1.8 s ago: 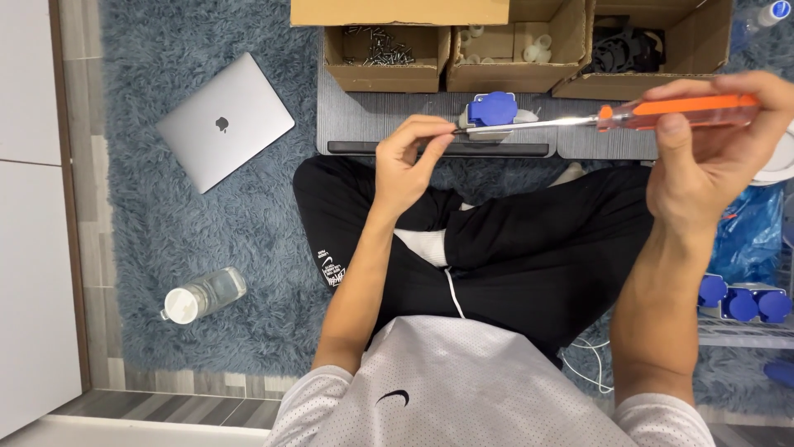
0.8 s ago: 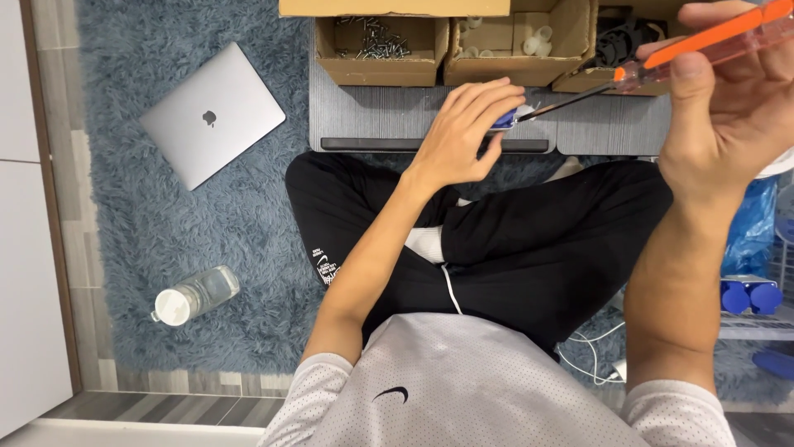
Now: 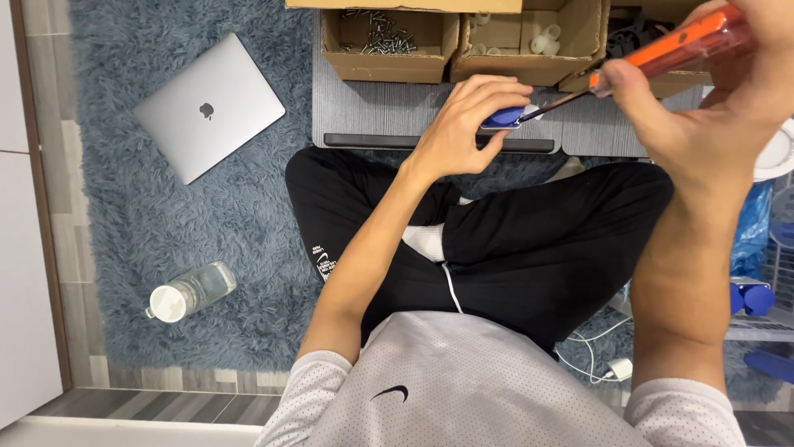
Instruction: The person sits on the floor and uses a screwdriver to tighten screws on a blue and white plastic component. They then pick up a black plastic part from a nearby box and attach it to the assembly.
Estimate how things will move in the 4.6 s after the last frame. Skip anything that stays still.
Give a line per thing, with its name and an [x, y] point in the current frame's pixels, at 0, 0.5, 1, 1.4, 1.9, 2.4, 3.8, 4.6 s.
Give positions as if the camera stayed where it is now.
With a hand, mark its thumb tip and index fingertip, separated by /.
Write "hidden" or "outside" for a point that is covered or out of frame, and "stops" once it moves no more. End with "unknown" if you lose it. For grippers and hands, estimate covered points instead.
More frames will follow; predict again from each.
orange-handled screwdriver: [610, 77] [607, 79] [603, 78] [604, 82] [601, 74] [598, 81] [598, 72] [592, 74]
right hand: [608, 54]/outside [630, 79]/outside [599, 67]/[691, 7] [582, 41]/[701, 5] [626, 73]/outside [577, 53]/[679, 2] [616, 73]/[647, 16] [618, 70]/[637, 9]

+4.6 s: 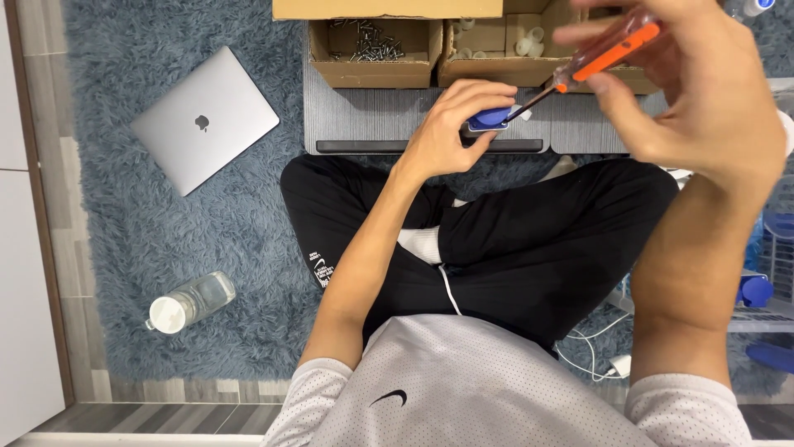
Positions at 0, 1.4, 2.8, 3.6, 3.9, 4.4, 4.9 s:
orange-handled screwdriver: [572, 75] [563, 77] [448, 43] [506, 62] [562, 87] [571, 118] [584, 128]
small metal screw: hidden hidden hidden [400, 46] [419, 59] [422, 104] [439, 127]
left hand: [496, 129]/[513, 102] [498, 130]/[512, 102] [491, 140]/[508, 109] [506, 134]/[517, 104] [466, 116]/[466, 95] [427, 111]/[430, 97] [441, 130]/[450, 122]
right hand: [597, 70]/[610, 11] [544, 60]/[606, 13] [455, 58]/[469, 38] [528, 71]/[566, 57] [607, 97]/[655, 91] [623, 117]/[668, 110] [638, 126]/[684, 111]

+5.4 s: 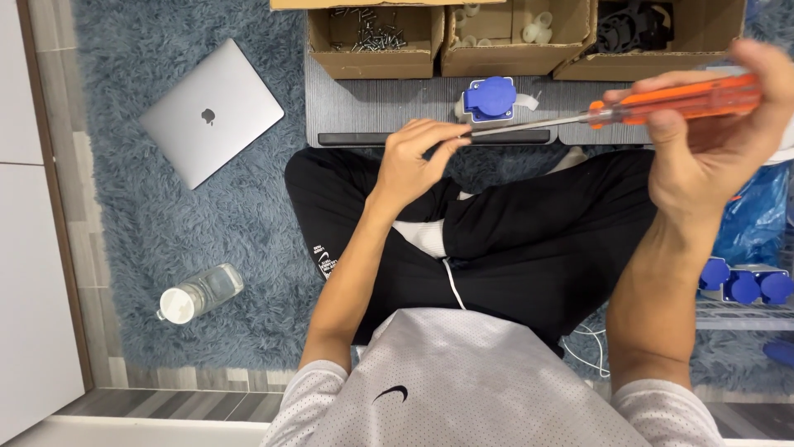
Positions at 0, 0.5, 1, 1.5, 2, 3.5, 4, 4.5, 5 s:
orange-handled screwdriver: [608, 113] [619, 102] [605, 81] [606, 72] [582, 73] [583, 64] [580, 69] [582, 81] [575, 69]
blue and white plastic socket: [488, 101] [490, 102] [502, 101] stops
small metal screw: [465, 134] [500, 136] [499, 120] [501, 115] stops
left hand: [466, 142]/[470, 132] [481, 126]/[496, 85] [508, 128]/[500, 86] [510, 123]/[497, 86] stops
right hand: [661, 107]/[735, 51] [671, 80]/[771, 18] [653, 60]/[729, 5] [644, 47]/[672, 30] [602, 77]/outside [608, 46]/[649, 0] [580, 67]/[669, 17] [612, 94]/[639, 1] [569, 70]/outside

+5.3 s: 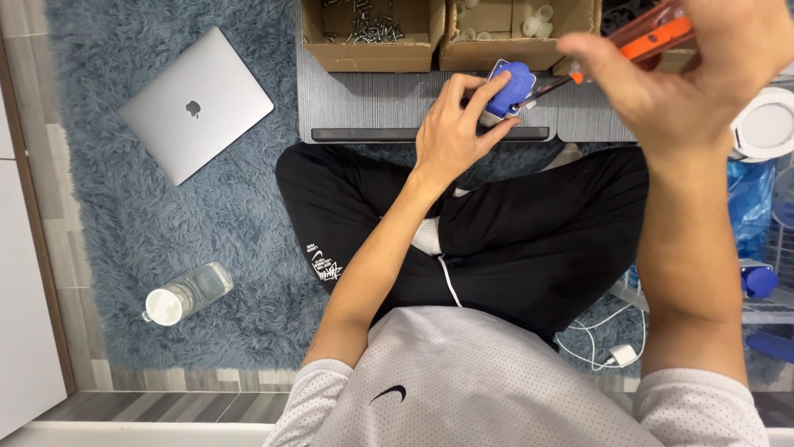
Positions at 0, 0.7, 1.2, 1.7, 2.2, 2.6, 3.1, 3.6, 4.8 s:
orange-handled screwdriver: [588, 67] [587, 59] [585, 61] [589, 61] [584, 59] [585, 51] [577, 51] [650, 48] [630, 105]
right hand: [563, 36]/[658, 13] [582, 30]/[677, 6] [603, 56]/[623, 15] [566, 33]/[669, 5] [574, 60]/[621, 29] [586, 53]/[604, 1] [553, 44]/[645, 12] [686, 8]/[746, 6] [637, 117]/[646, 103]

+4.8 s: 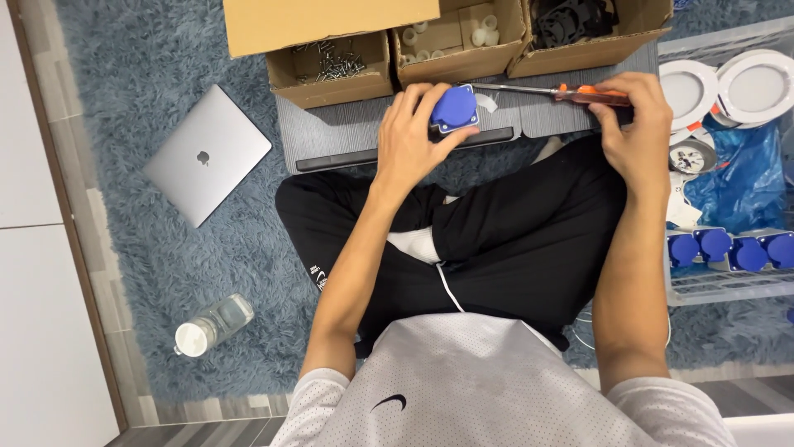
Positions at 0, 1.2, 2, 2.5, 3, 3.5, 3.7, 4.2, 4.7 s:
blue and white plastic socket: [453, 110] [466, 201] [465, 207] [454, 201] [449, 195] [478, 214] [478, 209] [464, 214] [466, 224]
left hand: [476, 133]/[447, 90] [458, 240]/[440, 170] [462, 239]/[452, 179] [463, 220]/[444, 174] [463, 215]/[436, 175] [480, 243]/[474, 195] [473, 240]/[459, 180] [462, 231]/[454, 188] [466, 237]/[463, 187]
right hand: [597, 102]/[600, 87] [482, 214]/[488, 164] [476, 221]/[477, 177] [464, 224]/[468, 213] [463, 213]/[476, 203] [493, 214]/[491, 178] [483, 222]/[499, 172] [468, 242]/[481, 184] [472, 244]/[482, 202]

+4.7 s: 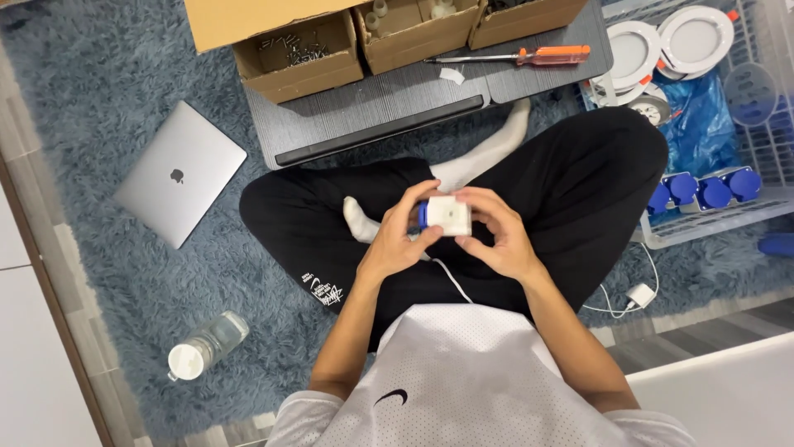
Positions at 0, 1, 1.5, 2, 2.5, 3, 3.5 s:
blue and white plastic socket: [444, 216] [415, 222] [437, 211] [674, 156] [701, 205] [713, 211] [732, 220]
left hand: [446, 229]/[436, 181] [416, 231]/[406, 192] [418, 234]/[403, 198] [401, 228]/[392, 201] [411, 226]/[406, 205] [415, 143]/[411, 126] [365, 32]/[340, 36]
right hand: [453, 236]/[457, 193] [422, 242]/[421, 196] [427, 229]/[435, 186] [651, 163]/[695, 134] [687, 204]/[718, 181] [697, 207]/[720, 195] [603, 163]/[602, 165]

